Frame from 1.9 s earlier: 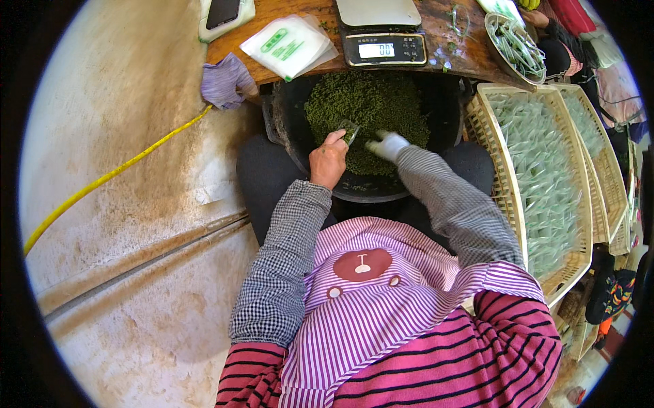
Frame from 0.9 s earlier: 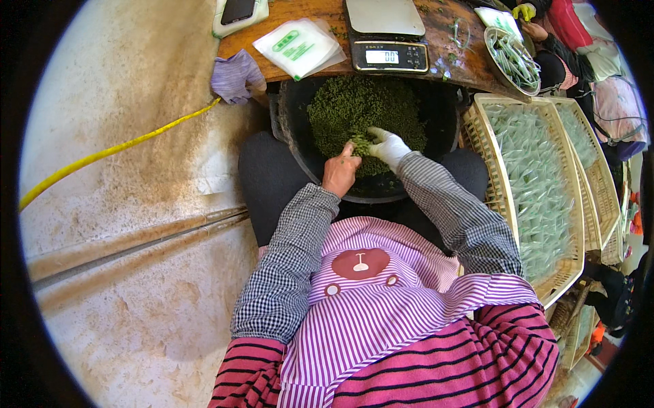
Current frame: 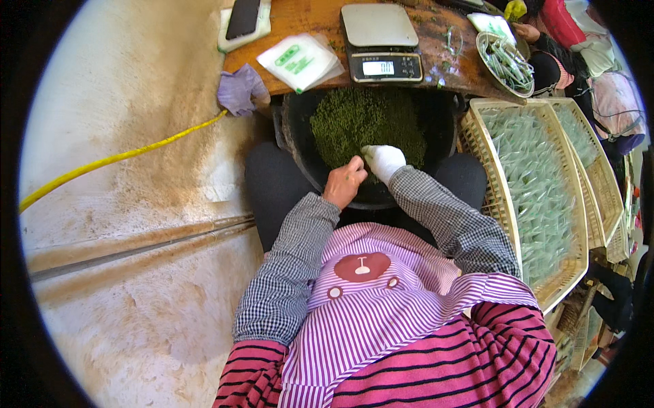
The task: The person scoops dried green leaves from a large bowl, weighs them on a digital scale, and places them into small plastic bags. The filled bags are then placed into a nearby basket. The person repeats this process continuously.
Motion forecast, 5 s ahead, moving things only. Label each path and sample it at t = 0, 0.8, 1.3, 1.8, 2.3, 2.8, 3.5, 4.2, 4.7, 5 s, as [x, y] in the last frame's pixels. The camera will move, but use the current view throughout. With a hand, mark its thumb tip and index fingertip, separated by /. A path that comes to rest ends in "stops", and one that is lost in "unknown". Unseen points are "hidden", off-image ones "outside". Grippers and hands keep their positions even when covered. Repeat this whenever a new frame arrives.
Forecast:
small clear plastic bag: [368, 165] [377, 30] stops
left hand: [360, 177]/[361, 175] [365, 157]/[363, 148] [382, 57]/[386, 65] [373, 46]/[383, 52] [381, 83]/[394, 85] [381, 125]/[384, 124] [375, 47]/[381, 51] [377, 46]/[387, 58] [376, 108]/[381, 106] [370, 74]/[375, 74]
right hand: [366, 159]/[365, 149] [427, 70]/[434, 53] [401, 61]/[397, 39] [396, 56]/[392, 42] [402, 113]/[399, 88] [392, 132]/[394, 122] [390, 67]/[386, 52] [389, 79]/[393, 72] [396, 125]/[402, 119] [409, 75]/[401, 55]

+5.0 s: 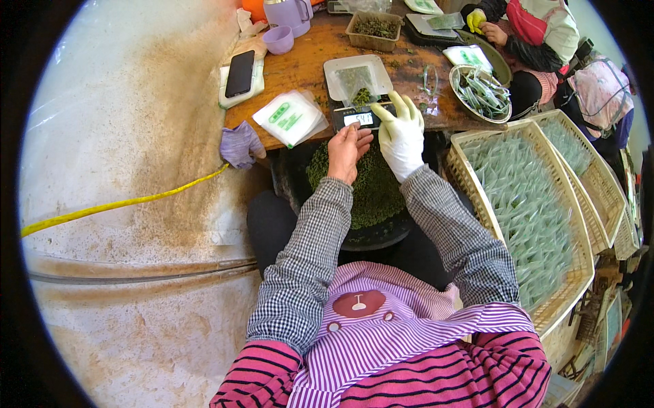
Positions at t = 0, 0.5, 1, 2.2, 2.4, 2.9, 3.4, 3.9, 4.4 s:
small clear plastic bag: [357, 84] [357, 84] [357, 84] [357, 84] [357, 84] [357, 84] [357, 83] [384, 176] [412, 198]
left hand: [353, 125]/[359, 124] [353, 110]/[360, 109] [365, 123]/[367, 120] [357, 172]/[360, 165] [360, 172]/[360, 163] [368, 187]/[366, 174] [350, 158]/[346, 139] [371, 169]/[376, 165] [433, 184]/[435, 190]
right hand: [387, 123]/[377, 105] [371, 103]/[374, 99] [378, 142]/[381, 136] [368, 97]/[363, 82] [389, 127]/[383, 109] [374, 190]/[374, 185] [373, 93]/[374, 85] [412, 181]/[397, 163] [417, 215]/[418, 193]

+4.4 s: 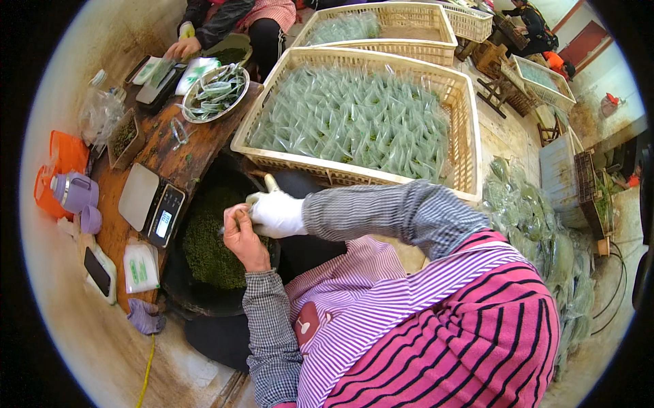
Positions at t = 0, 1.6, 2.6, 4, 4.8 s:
small clear plastic bag: [141, 268] [137, 265] [237, 282] [241, 270] [245, 268]
left hand: [239, 204]/[246, 205] [154, 256]/[152, 262] [230, 286]/[229, 292] [241, 278]/[242, 277] [243, 276]/[241, 274]
right hand: [263, 229]/[247, 215] [330, 113]/[327, 98] [211, 224]/[216, 207] [243, 265]/[228, 253] [243, 261]/[244, 252]

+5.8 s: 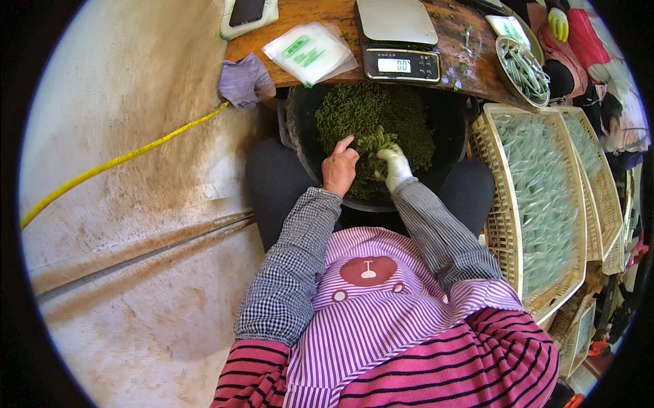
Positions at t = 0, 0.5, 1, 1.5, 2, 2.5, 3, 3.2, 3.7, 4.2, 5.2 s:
small clear plastic bag: [363, 153] [367, 162] [368, 150] [365, 160] [388, 148] [406, 28] stops
left hand: [356, 158]/[354, 157] [356, 166]/[362, 159] [353, 163]/[357, 157] [352, 166]/[355, 163] [374, 164]/[377, 151] [365, 184]/[359, 184] [391, 89]/[395, 91] [398, 62]/[401, 67] [401, 48]/[410, 51] [403, 105]/[411, 103] [405, 42]/[411, 48]
right hand: [374, 153]/[376, 145] [385, 163]/[373, 152] [343, 178]/[346, 168] [378, 161]/[369, 144] [395, 137]/[392, 129] [423, 31]/[426, 14] [447, 96]/[444, 73] [430, 64]/[423, 40] [426, 67]/[417, 48] [422, 118]/[421, 96] [413, 60]/[422, 48]

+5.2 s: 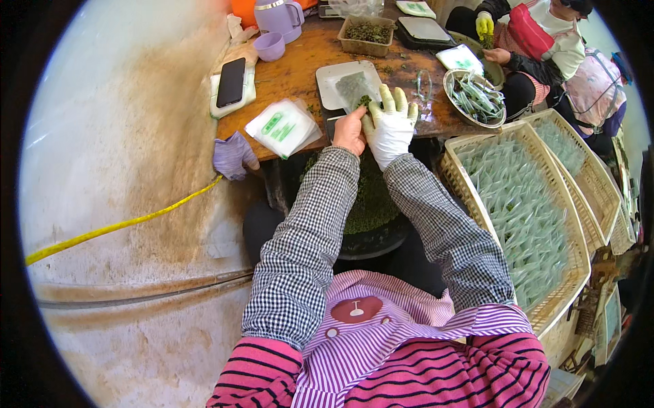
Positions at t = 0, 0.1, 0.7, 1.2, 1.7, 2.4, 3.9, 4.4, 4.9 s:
small clear plastic bag: [355, 90] [355, 90] [355, 90] [355, 90] [355, 90] [355, 90] [355, 90] [359, 110] [395, 192]
left hand: [361, 104]/[369, 107] [362, 103]/[368, 105] [356, 119]/[375, 129] [356, 185]/[359, 178] [337, 187]/[346, 178] [341, 191]/[362, 179] [328, 178]/[346, 162] [346, 150]/[331, 124] [381, 182]/[385, 180]
right hand: [369, 119]/[376, 106] [368, 118]/[375, 107] [380, 152]/[381, 144] [370, 61]/[372, 51] [400, 79]/[402, 81] [364, 211]/[367, 204] [364, 169]/[367, 165] [380, 113]/[368, 104] [398, 208]/[388, 193]

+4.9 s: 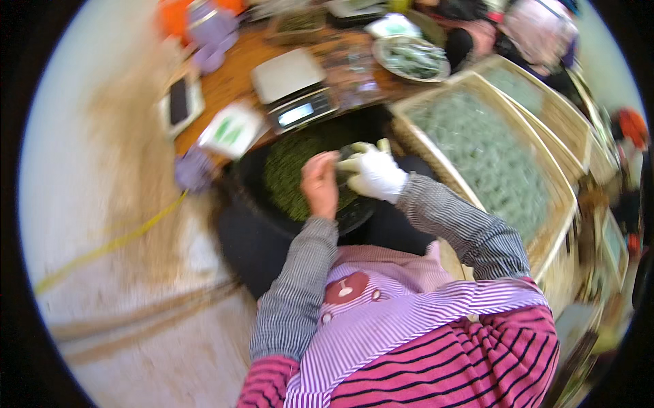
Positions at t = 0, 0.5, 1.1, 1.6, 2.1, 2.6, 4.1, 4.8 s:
small clear plastic bag: [345, 165] [378, 169] [488, 172] hidden hidden hidden hidden hidden
small clear plastic bag: [231, 131] [231, 131] [231, 131] [231, 131] [231, 131] [221, 136] [292, 187] [262, 184]
left hand: [330, 159]/[333, 157] [395, 151]/[400, 157] [494, 155]/[499, 152] [459, 163]/[460, 155] [355, 137]/[352, 136] [237, 135]/[232, 139] [288, 201]/[280, 187] [255, 195]/[248, 197]
right hand: [354, 179]/[340, 168] [388, 180]/[389, 166] [497, 177]/[505, 157] [555, 182]/[554, 183] [547, 180]/[545, 182] [452, 128]/[449, 112] [294, 190]/[300, 188] [297, 222]/[299, 207]

